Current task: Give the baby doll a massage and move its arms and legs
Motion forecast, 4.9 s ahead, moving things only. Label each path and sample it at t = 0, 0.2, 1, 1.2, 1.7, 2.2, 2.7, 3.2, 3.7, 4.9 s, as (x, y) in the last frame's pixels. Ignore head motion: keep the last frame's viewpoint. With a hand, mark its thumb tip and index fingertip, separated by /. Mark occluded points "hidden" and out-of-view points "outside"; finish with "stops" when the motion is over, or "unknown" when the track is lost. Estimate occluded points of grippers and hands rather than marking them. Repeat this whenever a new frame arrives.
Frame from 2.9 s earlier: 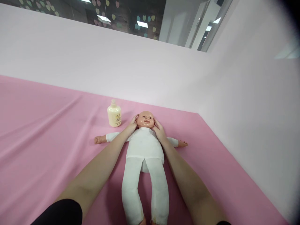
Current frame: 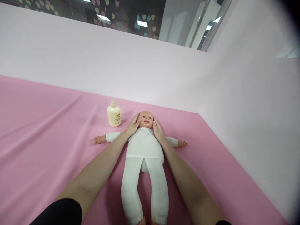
left hand: (142, 119)/(140, 113) (141, 119)/(140, 113) (140, 118)/(140, 113) (142, 120)/(140, 113) (146, 127)/(139, 113) (146, 127)/(139, 113) (145, 127)/(138, 113) (143, 125)/(139, 113) (141, 125)/(139, 113) (138, 116)/(139, 114)
right hand: (153, 121)/(153, 116) (154, 121)/(153, 116) (154, 121)/(152, 117) (153, 121)/(152, 117) (147, 126)/(153, 117) (147, 126)/(153, 117) (147, 127)/(153, 117) (148, 126)/(154, 117) (151, 126)/(152, 117) (154, 121)/(153, 117)

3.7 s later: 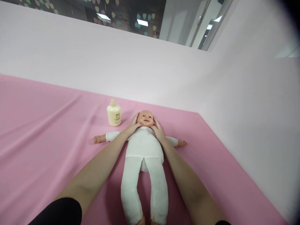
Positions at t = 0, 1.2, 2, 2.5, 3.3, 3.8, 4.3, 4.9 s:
left hand: (141, 124)/(139, 112) (138, 116)/(139, 113) (140, 125)/(139, 113) (145, 127)/(138, 113) (139, 126)/(139, 113) (141, 122)/(139, 113) (140, 123)/(140, 113) (141, 126)/(139, 113)

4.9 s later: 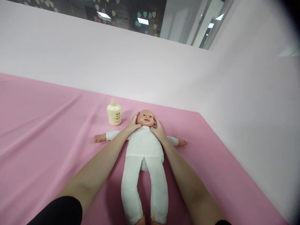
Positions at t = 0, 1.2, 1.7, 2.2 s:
left hand: (141, 126)/(139, 112) (143, 126)/(139, 112) (143, 124)/(139, 112) (144, 117)/(142, 112)

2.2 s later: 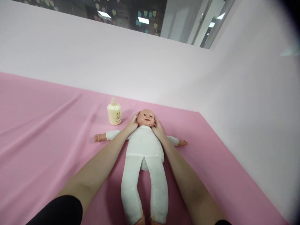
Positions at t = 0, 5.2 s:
left hand: (144, 117)/(142, 111) (142, 125)/(140, 114)

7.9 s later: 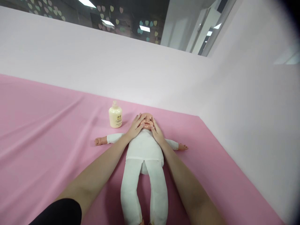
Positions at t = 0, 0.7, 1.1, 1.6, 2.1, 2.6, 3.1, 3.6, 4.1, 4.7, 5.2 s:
left hand: (144, 124)/(146, 116) (145, 124)/(142, 115) (144, 124)/(140, 115) (143, 122)/(139, 116) (143, 123)/(142, 115) (145, 124)/(148, 119) (145, 123)/(147, 117) (144, 123)/(143, 115) (143, 123)/(141, 115) (141, 120)/(141, 115) (139, 119)/(141, 115)

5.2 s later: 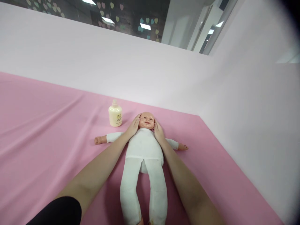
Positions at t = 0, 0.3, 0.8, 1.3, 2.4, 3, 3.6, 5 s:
right hand: (155, 122)/(153, 118) (155, 123)/(153, 118) (153, 122)/(153, 118) (154, 123)/(153, 118) (154, 124)/(153, 119) (153, 123)/(153, 118) (155, 122)/(153, 118) (152, 129)/(153, 118)

